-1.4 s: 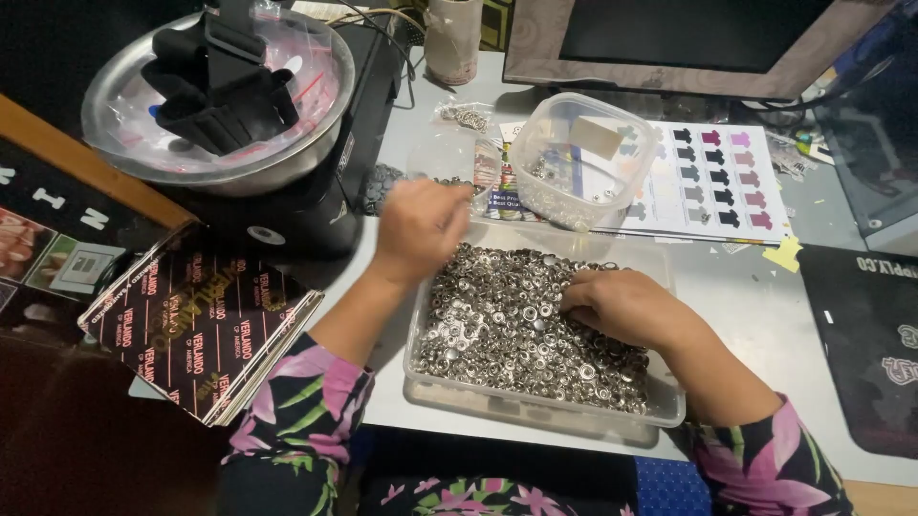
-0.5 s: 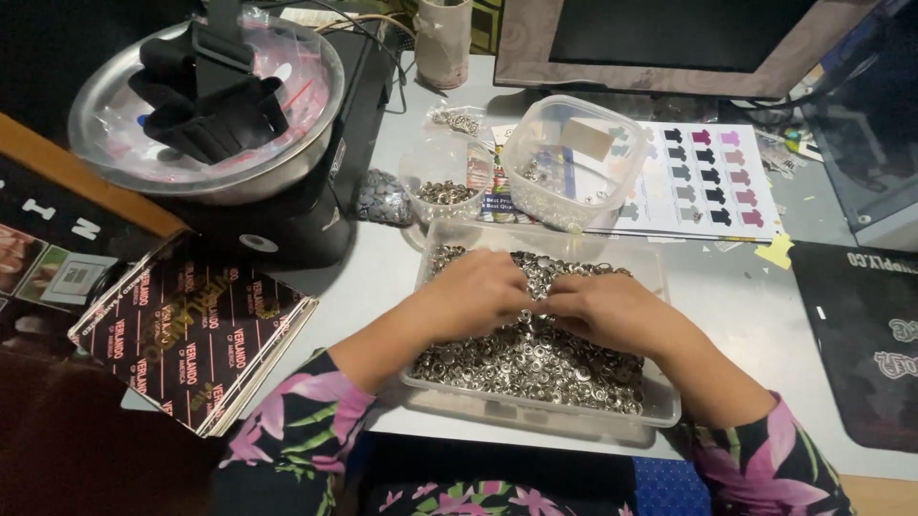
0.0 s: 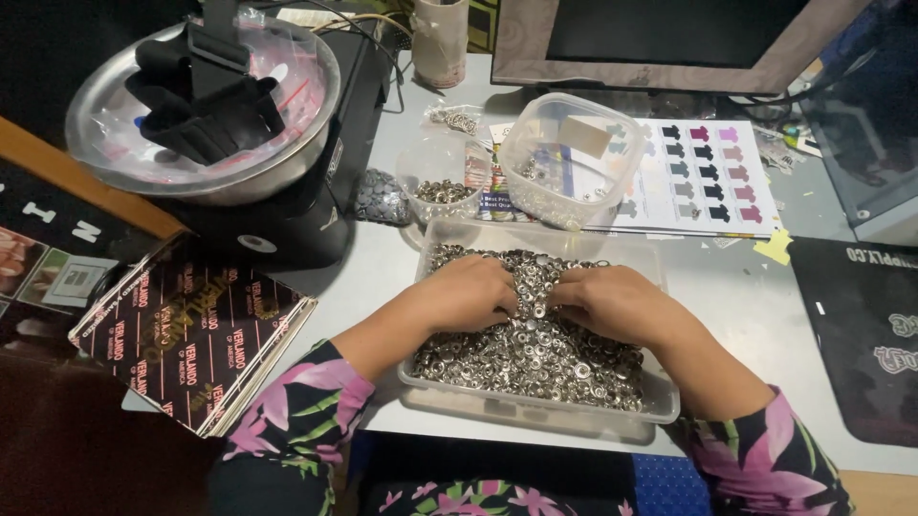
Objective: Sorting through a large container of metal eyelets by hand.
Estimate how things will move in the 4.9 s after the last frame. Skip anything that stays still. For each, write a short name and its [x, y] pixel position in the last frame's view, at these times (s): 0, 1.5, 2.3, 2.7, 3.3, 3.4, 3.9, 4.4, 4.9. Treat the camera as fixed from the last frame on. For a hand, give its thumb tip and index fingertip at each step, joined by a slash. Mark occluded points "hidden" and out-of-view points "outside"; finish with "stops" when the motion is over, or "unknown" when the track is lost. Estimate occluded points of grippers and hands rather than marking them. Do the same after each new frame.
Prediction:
small silver metal eyelet: hidden [550, 284] [482, 205] [428, 179] hidden hidden hidden hidden hidden
small silver metal eyelet: hidden hidden hidden hidden [545, 314] [542, 318] [542, 305] [418, 172] hidden
left hand: [504, 317]/[513, 314] [543, 285]/[551, 282] [484, 203]/[490, 209] [428, 182]/[427, 183] [542, 315]/[540, 294] [543, 327]/[531, 308] [540, 300]/[534, 305] [415, 178]/[414, 172] [494, 324]/[509, 306]
right hand: [565, 312]/[549, 308] [550, 293]/[557, 289] [583, 276]/[576, 273] [586, 293]/[574, 289] [549, 315]/[552, 311] [548, 316]/[548, 314] [549, 315]/[544, 313] [585, 289]/[580, 284] [576, 316]/[536, 303]

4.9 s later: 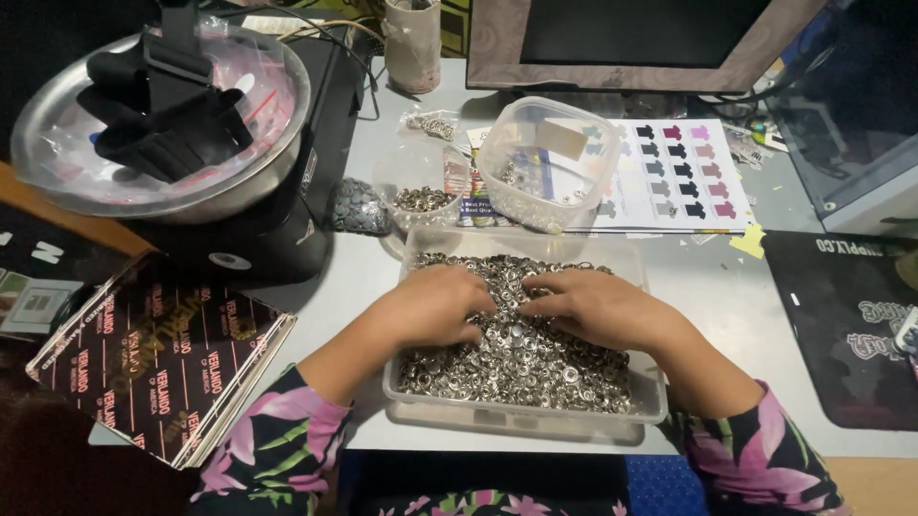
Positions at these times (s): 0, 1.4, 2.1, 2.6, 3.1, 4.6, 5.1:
small silver metal eyelet: hidden hidden [463, 233] [414, 198] hidden hidden hidden
left hand: [478, 336]/[493, 316] [482, 314]/[487, 314] [460, 238]/[466, 230] [410, 200]/[410, 196] [483, 309]/[489, 302] [383, 191]/[386, 189] [448, 234]/[447, 248]
right hand: [560, 323]/[519, 312] [557, 303]/[547, 301] [561, 296]/[548, 291] [558, 299]/[548, 300] stops

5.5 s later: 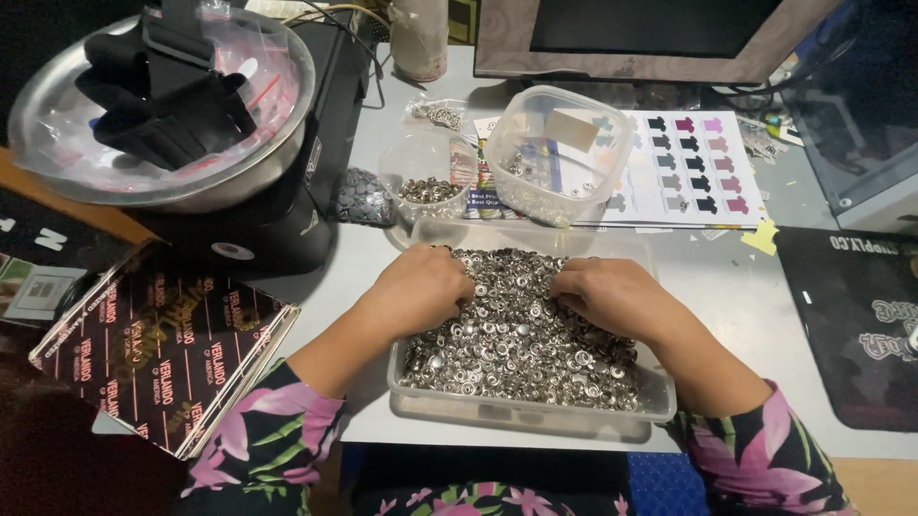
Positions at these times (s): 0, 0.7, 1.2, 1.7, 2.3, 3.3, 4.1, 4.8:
small silver metal eyelet: hidden hidden hidden [530, 283] [530, 307] stops
left hand: [450, 311]/[461, 299] [463, 304]/[469, 300] [479, 323]/[482, 318] [521, 282]/[523, 288] [522, 305]/[533, 300] stops
right hand: [565, 300]/[554, 299] [567, 301]/[554, 301] [565, 301]/[553, 301] [546, 302]/[537, 296] [538, 310]/[532, 305] stops

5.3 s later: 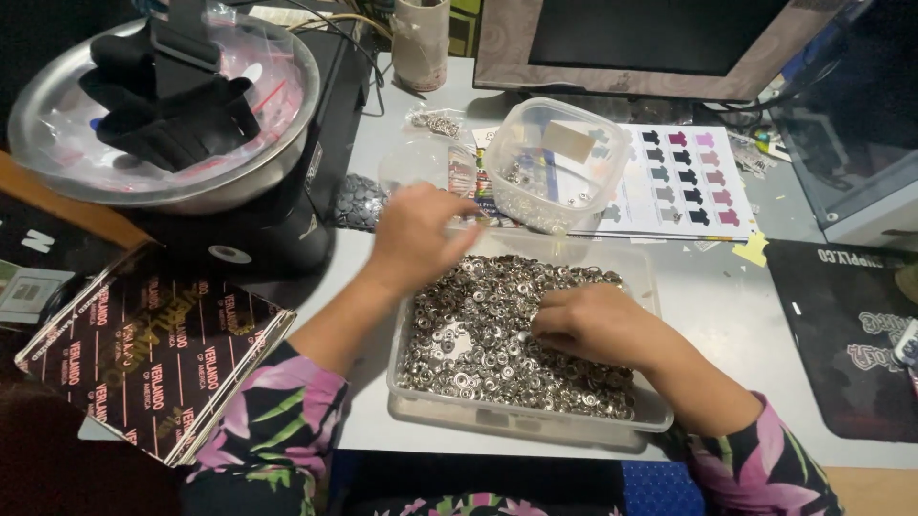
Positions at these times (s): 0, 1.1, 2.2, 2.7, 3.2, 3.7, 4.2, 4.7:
left hand: [479, 223]/[480, 211] [537, 340]/[516, 334] [407, 186]/[408, 190] [426, 200]/[426, 193] [425, 292]/[428, 292] [515, 282]/[517, 284] [418, 188]/[425, 169] [433, 205]/[439, 189]
right hand: [546, 335]/[534, 335] [546, 335]/[547, 330] [559, 316]/[549, 312] stops

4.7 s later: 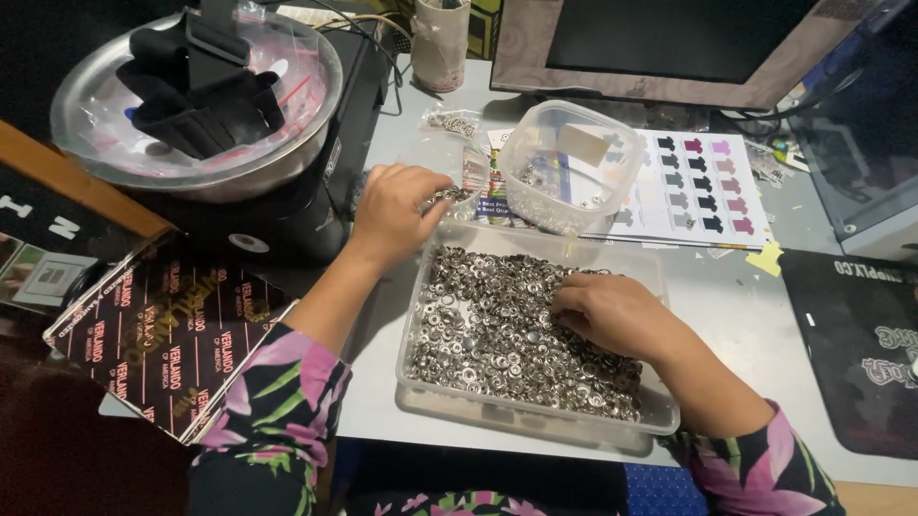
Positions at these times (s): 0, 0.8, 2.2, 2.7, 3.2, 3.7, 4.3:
left hand: [446, 202]/[453, 187] [476, 274]/[487, 261] [450, 277]/[460, 282] [449, 280]/[457, 285] [459, 278]/[468, 283] [437, 185]/[441, 180] [435, 190]/[440, 185]

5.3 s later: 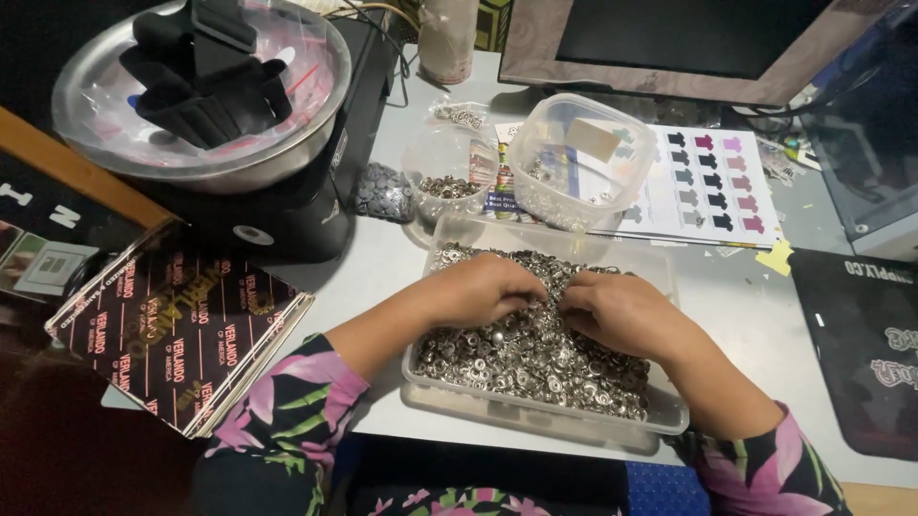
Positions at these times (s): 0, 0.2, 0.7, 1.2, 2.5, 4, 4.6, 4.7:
left hand: [520, 301]/[540, 304] [516, 293]/[531, 298] [519, 303]/[533, 306] [489, 367]/[523, 354] [457, 185]/[459, 181] [495, 328]/[519, 321] [518, 286]/[526, 283] [521, 283]/[529, 279]
right hand: [572, 322]/[560, 314] [574, 322]/[559, 313] [578, 329]/[555, 328] [570, 386]/[540, 380] [582, 304]/[577, 303] [568, 363]/[541, 345] [574, 312]/[564, 311] [575, 306]/[568, 303]

